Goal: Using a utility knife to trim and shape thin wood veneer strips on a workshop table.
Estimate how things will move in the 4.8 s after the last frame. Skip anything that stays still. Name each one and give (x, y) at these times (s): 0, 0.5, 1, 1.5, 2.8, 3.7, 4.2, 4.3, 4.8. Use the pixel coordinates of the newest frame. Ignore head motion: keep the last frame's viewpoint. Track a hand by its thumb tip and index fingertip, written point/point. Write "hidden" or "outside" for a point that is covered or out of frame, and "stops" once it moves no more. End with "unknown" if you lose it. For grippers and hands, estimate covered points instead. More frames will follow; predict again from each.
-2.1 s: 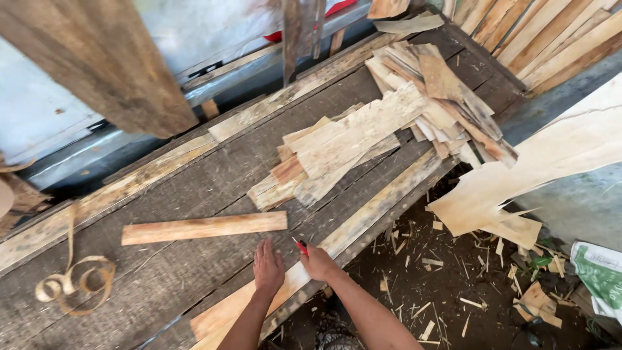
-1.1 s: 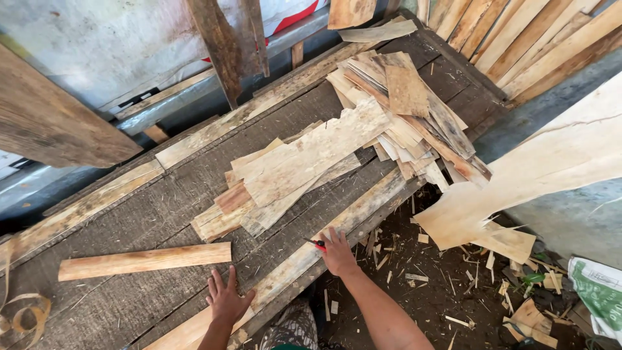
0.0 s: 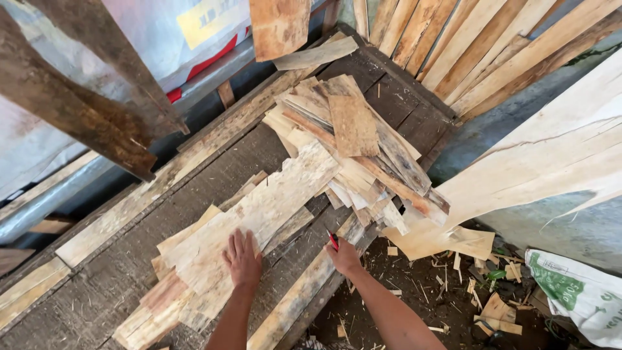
red utility knife: (333, 241) (337, 239) (371, 204) (444, 180) (416, 202) (460, 167) (412, 158) (401, 163) (355, 193)
wide torn pale veneer sheet: (539, 170) (539, 170) (539, 170) (539, 170) (528, 132) (419, 149) (410, 180) (399, 186) (352, 219)
left hand: (261, 255)/(248, 231) (264, 250)/(244, 233) (319, 212)/(306, 196) (380, 199)/(375, 188) (409, 216)/(404, 220) (403, 214)/(399, 237) (383, 226)/(375, 228) (367, 234)/(362, 235) (332, 262)/(331, 256)
right hand: (326, 245)/(334, 245) (334, 244)/(333, 245) (361, 203)/(361, 213) (444, 184)/(447, 172) (427, 203)/(423, 196) (450, 162)/(449, 166) (408, 159)/(405, 153) (398, 165)/(396, 162) (353, 196)/(354, 193)

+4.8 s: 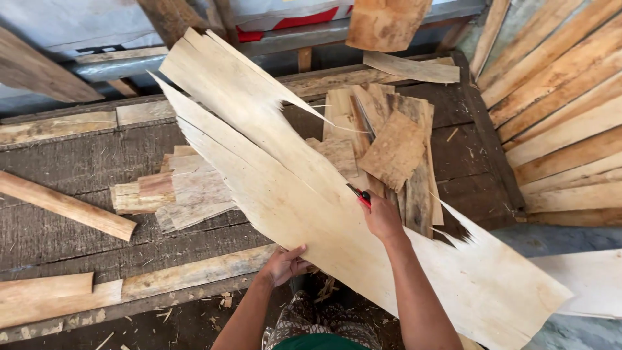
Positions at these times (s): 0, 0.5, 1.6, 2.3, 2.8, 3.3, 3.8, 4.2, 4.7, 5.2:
red utility knife: (363, 198) (363, 205) (433, 222) (600, 287) (596, 285) (593, 285) (575, 247) (457, 239) (398, 232) (288, 232)
wide torn pale veneer sheet: (326, 216) (327, 226) (278, 180) (267, 149) stops
long pale veneer sheet with brown patches: (588, 282) (588, 282) (588, 282) (588, 282) outside outside (567, 210) (410, 202) (335, 257) (233, 292)
left hand: (304, 245)/(309, 240) (314, 259)/(324, 259) (341, 220)/(335, 238) (498, 237)/(493, 230) (519, 243)/(512, 216) (526, 237)/(519, 211) (462, 235)/(463, 234) (366, 212)/(372, 209) (279, 243)/(284, 234) (200, 270)/(209, 262)
right hand: (358, 199)/(364, 198) (355, 206)/(362, 205) (427, 216)/(429, 227) (595, 276)/(605, 277) (587, 267)/(605, 278) (586, 270)/(589, 270) (565, 233)/(560, 222) (449, 236)/(447, 230) (386, 234)/(392, 230) (282, 236)/(289, 231)

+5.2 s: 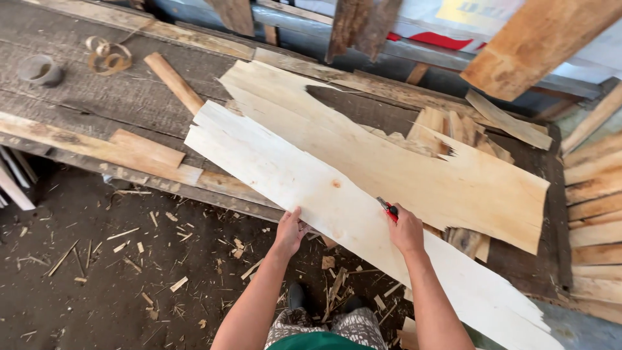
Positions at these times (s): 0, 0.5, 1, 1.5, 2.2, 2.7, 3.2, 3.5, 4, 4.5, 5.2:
red utility knife: (390, 210) (361, 186) (327, 140) (270, 144) (253, 104) (255, 105) (241, 107) (231, 99) (163, 68) (151, 56) (155, 61)
long pale veneer sheet with brown patches: (355, 216) (338, 198) (311, 169) (281, 151) (272, 149) (280, 155) (269, 158) (258, 162) (259, 168) stops
left hand: (298, 207)/(304, 207) (274, 191)/(281, 195) (245, 158)/(252, 162) (200, 129)/(207, 133) (176, 110)/(187, 114) (186, 131)/(189, 137) (167, 119)/(170, 128) (153, 98)/(155, 107) (107, 52)/(92, 38) (125, 31)/(128, 23) (120, 40)/(127, 33)
right hand: (385, 209)/(389, 210) (357, 185)/(362, 186) (325, 141)/(328, 141) (260, 150)/(270, 134) (252, 106)/(251, 102) (256, 107)/(253, 103) (242, 107)/(240, 106) (231, 98)/(235, 101) (157, 65)/(165, 70) (144, 50)/(154, 61) (149, 65)/(160, 57)

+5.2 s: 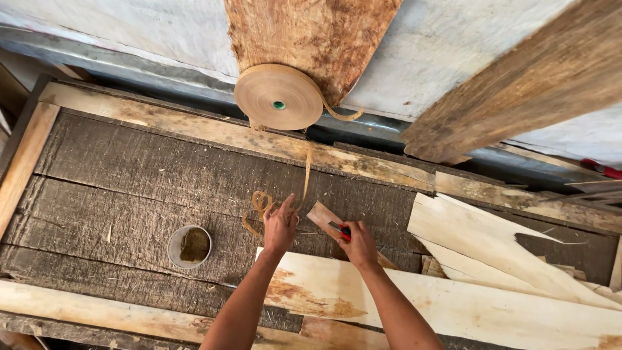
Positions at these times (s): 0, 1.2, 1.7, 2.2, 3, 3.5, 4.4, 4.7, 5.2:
red utility knife: (343, 232) (375, 268) (406, 269) (388, 278) (432, 262) (412, 251) (302, 220) (329, 218) (332, 206)
long pale veneer sheet with brown patches: (428, 303) (428, 303) (428, 303) (428, 303) (461, 281) (450, 279) (336, 231) (319, 220) (319, 226)
curled brown paper tape: (262, 209) (305, 244) (319, 239) (312, 240) (282, 280) stops
narrow orange wood strip: (350, 237) hidden hidden hidden hidden hidden (376, 288) stops
left hand: (292, 212)/(292, 197) (344, 278)/(343, 269) (348, 287)/(351, 256) (311, 272)/(311, 269) (283, 294)/(260, 287) (311, 281)/(310, 285) (239, 231)/(246, 235) (217, 218)/(224, 223) (201, 222)/(205, 226)
right hand: (338, 240)/(346, 224) (363, 270)/(363, 274) (395, 274)/(392, 278) (386, 285)/(392, 281) (434, 269)/(435, 261) (412, 255)/(416, 251) (304, 228)/(308, 207) (330, 224)/(339, 204) (330, 207)/(338, 201)

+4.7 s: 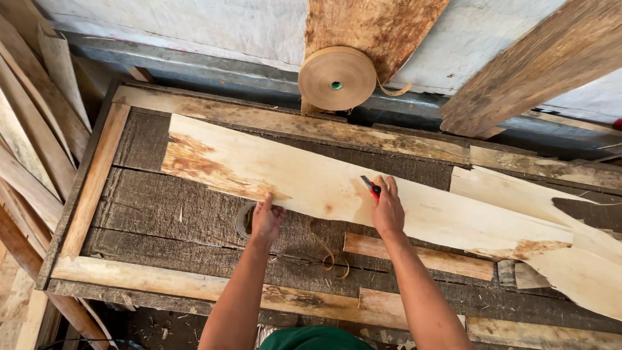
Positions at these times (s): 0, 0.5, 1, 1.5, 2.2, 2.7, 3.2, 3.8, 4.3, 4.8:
red utility knife: (373, 190) (374, 179) (323, 151) (300, 140) (346, 184) (321, 220) (318, 217) (299, 191) (246, 169) (236, 143)
long pale veneer sheet with brown patches: (360, 196) (360, 201) (322, 175) (289, 163) (285, 157) stops
curled brown paper tape: (328, 256) (328, 256) (328, 256) (328, 256) (328, 256) (328, 256) (318, 246) (316, 235) stops
left hand: (269, 194)/(275, 199) (252, 200)/(256, 204) (209, 181)/(212, 189) (194, 169)/(198, 174) (220, 179)/(222, 185) (238, 195)/(243, 200) (224, 198)/(238, 204) (210, 198)/(201, 187) (183, 180)/(175, 170) (174, 172)/(173, 168)
right hand: (374, 195)/(382, 176) (373, 180)/(380, 175) (321, 154)/(329, 146) (297, 141)/(305, 137) (339, 185)/(351, 186) (316, 225)/(324, 225) (311, 223)/(316, 220) (292, 191)/(299, 190) (240, 174)/(249, 167) (237, 146)/(240, 133)

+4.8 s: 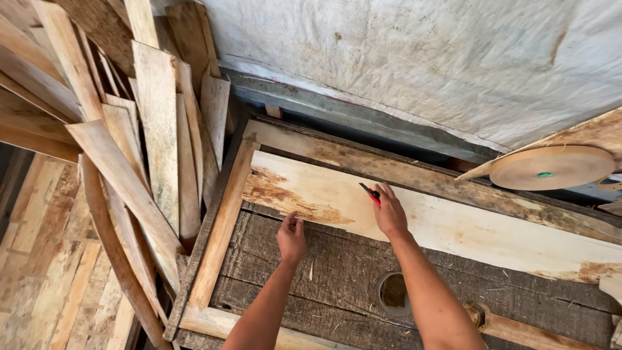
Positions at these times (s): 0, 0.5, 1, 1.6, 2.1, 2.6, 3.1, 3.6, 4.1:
red utility knife: (372, 195) (370, 190) (372, 187) (369, 188) (366, 185) (361, 189) (337, 198) (336, 193) (347, 190)
left hand: (302, 220)/(297, 213) (304, 215)/(299, 207) (305, 211)/(301, 204) (299, 211)/(296, 209) (303, 213)/(282, 190) (304, 214)/(283, 190) (294, 211)/(284, 190) (304, 179)/(307, 158) (290, 178)/(305, 162)
right hand: (374, 200)/(377, 184) (375, 198)/(379, 180) (376, 196)/(379, 178) (373, 196)/(377, 176) (373, 195)/(377, 175) (361, 195)/(366, 188) (330, 201)/(336, 205) (332, 199)/(340, 189) (343, 199)/(353, 186)

